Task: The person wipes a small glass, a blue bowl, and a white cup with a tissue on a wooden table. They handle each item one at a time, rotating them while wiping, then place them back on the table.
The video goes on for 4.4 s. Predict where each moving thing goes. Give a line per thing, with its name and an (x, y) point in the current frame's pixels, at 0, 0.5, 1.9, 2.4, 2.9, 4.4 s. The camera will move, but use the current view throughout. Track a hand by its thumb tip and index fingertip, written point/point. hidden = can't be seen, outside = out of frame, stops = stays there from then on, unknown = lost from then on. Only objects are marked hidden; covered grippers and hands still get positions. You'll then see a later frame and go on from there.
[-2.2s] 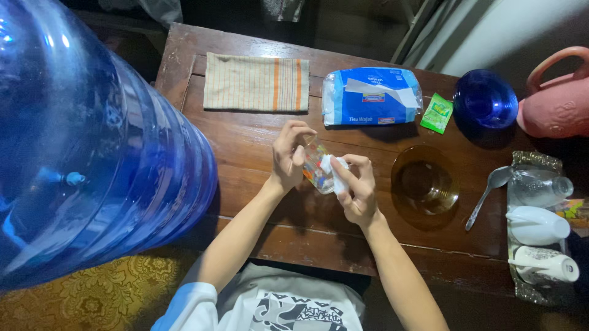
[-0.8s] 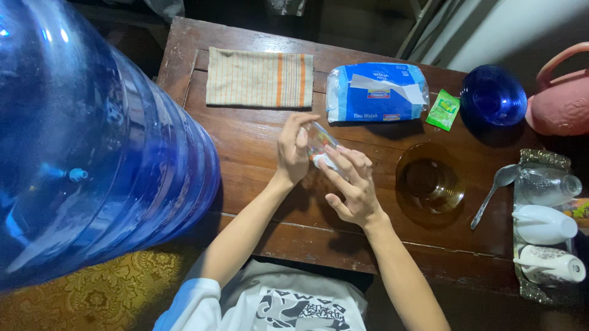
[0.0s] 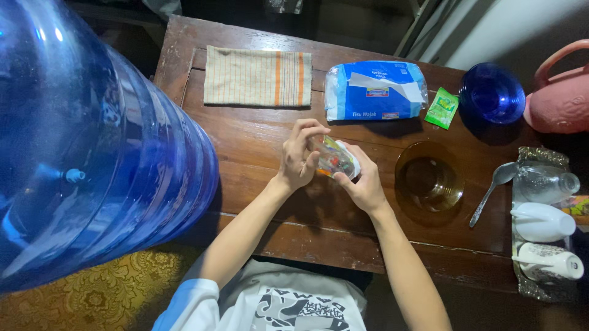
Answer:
small clear glass with flower print: (333, 158) (335, 151) (334, 157) (326, 152) (318, 142) (322, 155)
crumpled white tissue: (351, 158) (352, 155) (348, 158) (328, 152) (336, 151) (339, 158)
left hand: (319, 150)/(324, 129) (317, 140)/(329, 117) (317, 148)/(325, 130) (312, 140)/(321, 120) (295, 129)/(311, 120) (301, 137)/(314, 127)
right hand: (332, 175)/(338, 144) (333, 165)/(351, 143) (324, 176)/(346, 142) (322, 178)/(325, 157) (328, 180)/(332, 155) (322, 177)/(338, 142)

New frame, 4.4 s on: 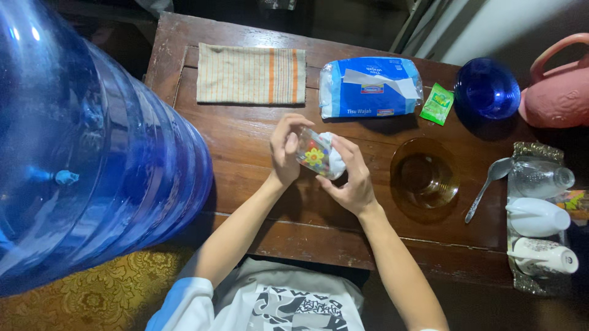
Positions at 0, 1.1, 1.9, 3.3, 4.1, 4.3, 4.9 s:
small clear glass with flower print: (317, 154) (315, 138) (315, 146) (325, 153) (309, 136) (310, 137) (322, 150)
crumpled white tissue: (334, 156) (327, 151) (322, 152) (344, 156) (329, 149) (335, 150) (340, 159)
left hand: (296, 136)/(308, 125) (300, 132)/(306, 111) (312, 145)/(317, 121) (308, 147)/(315, 122) (287, 128)/(299, 108) (283, 128)/(297, 110) (300, 149)/(307, 113)
right hand: (318, 176)/(333, 141) (330, 171)/(325, 150) (341, 195)/(328, 152) (345, 168)/(337, 141) (324, 186)/(331, 151) (326, 177)/(343, 143) (324, 171)/(341, 140)

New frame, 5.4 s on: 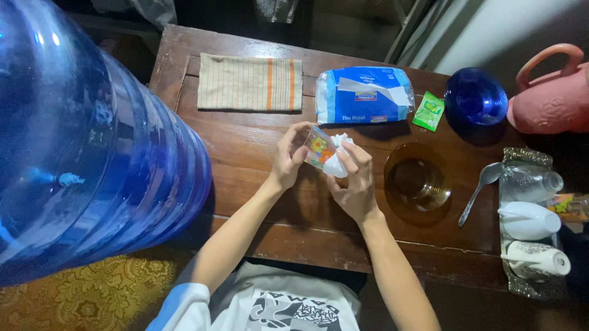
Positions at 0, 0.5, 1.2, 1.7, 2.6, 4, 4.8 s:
small clear glass with flower print: (320, 150) (312, 152) (326, 149) (334, 157) (326, 141) (312, 139) (403, 212)
crumpled white tissue: (338, 156) (335, 152) (362, 146) (358, 154) (351, 161) (323, 169) (417, 233)
left hand: (306, 150)/(313, 126) (321, 165)/(311, 126) (336, 169)/(322, 128) (339, 177)/(334, 133) (304, 134)/(303, 114) (286, 121)/(303, 118) (398, 184)/(399, 179)
right hand: (328, 171)/(339, 149) (343, 168)/(337, 146) (370, 158)/(369, 138) (353, 155)/(347, 152) (346, 169)/(344, 147) (330, 175)/(324, 162) (384, 227)/(422, 197)

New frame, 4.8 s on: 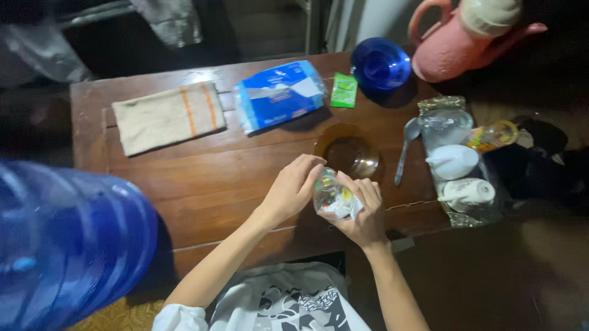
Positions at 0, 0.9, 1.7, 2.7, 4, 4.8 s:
small clear glass with flower print: (330, 191) (364, 150) (337, 146) (258, 131) (265, 117) (265, 117)
crumpled white tissue: (344, 207) (378, 162) (367, 167) (289, 148) (413, 278) (514, 144)
amber glass bowl: (348, 154) (348, 154) (334, 160) (264, 142) (272, 128) (272, 128)
left hand: (319, 168)/(322, 163) (338, 153)/(357, 131) (302, 158)/(303, 137) (227, 142)/(223, 127) (342, 225)/(347, 200) (387, 143)/(389, 133)
right hand: (316, 211)/(339, 174) (351, 166)/(371, 145) (359, 159)/(364, 147) (281, 141)/(284, 124) (404, 262)/(403, 254) (500, 132)/(498, 124)

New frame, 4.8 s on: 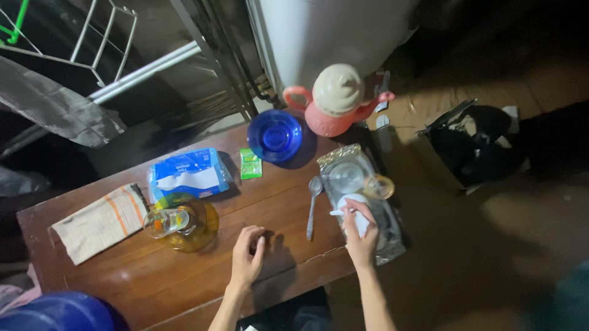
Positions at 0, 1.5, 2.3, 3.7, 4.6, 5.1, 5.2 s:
crumpled white tissue: (359, 221) hidden (209, 228) (159, 231) stops
pink pitcher with cream lid: (334, 106) (328, 141) (97, 316) (80, 271) (75, 270) (68, 270) (69, 270)
left hand: (262, 238)/(262, 230) (273, 139)/(273, 132) outside (58, 278)/(59, 275) (57, 273)/(56, 272) (54, 278)/(52, 274) (53, 278)/(51, 275)
right hand: (346, 213)/(346, 203) (363, 134)/(362, 127) (194, 234)/(194, 219) (150, 243)/(148, 215) (153, 240)/(144, 216) stops

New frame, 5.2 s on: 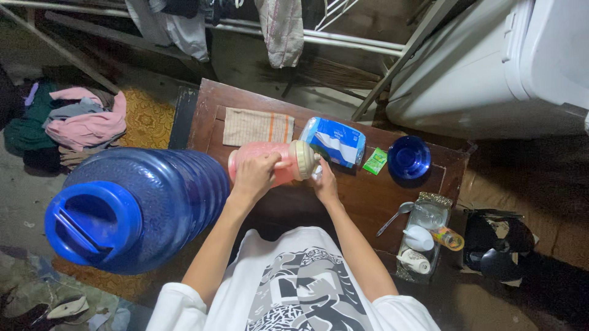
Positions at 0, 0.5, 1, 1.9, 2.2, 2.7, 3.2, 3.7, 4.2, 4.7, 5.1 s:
crumpled white tissue: (317, 172) (318, 171) (332, 198) (440, 309) (478, 320) (531, 250) (549, 217) (465, 242) (381, 221) (372, 218) (341, 201)
pink pitcher with cream lid: (272, 163) (274, 165) (274, 179) (391, 265) (423, 265) (475, 206) (481, 182) (468, 177) stops
metal spoon: (396, 216) (396, 216) (396, 216) (396, 216) (396, 216) (396, 216) (396, 216) (396, 216) (390, 206) (378, 203) (335, 184)
left hand: (273, 165)/(274, 163) (274, 169)/(277, 166) (254, 183)/(262, 179) (391, 270)/(410, 276) (424, 259)/(437, 251) (482, 200)/(478, 194) (480, 174)/(477, 164) (414, 210)/(423, 202) (300, 205)/(302, 196) (289, 180)/(289, 171) (284, 175)/(285, 164)
right hand: (307, 174)/(317, 153) (308, 175)/(316, 153) (316, 198)/(337, 174) (439, 300)/(439, 296) (477, 309)/(477, 304) (534, 236)/(526, 232) (557, 202)/(564, 199) (459, 234)/(461, 233) (380, 220)/(391, 219) (373, 215)/(379, 213) (334, 196)/(336, 197)

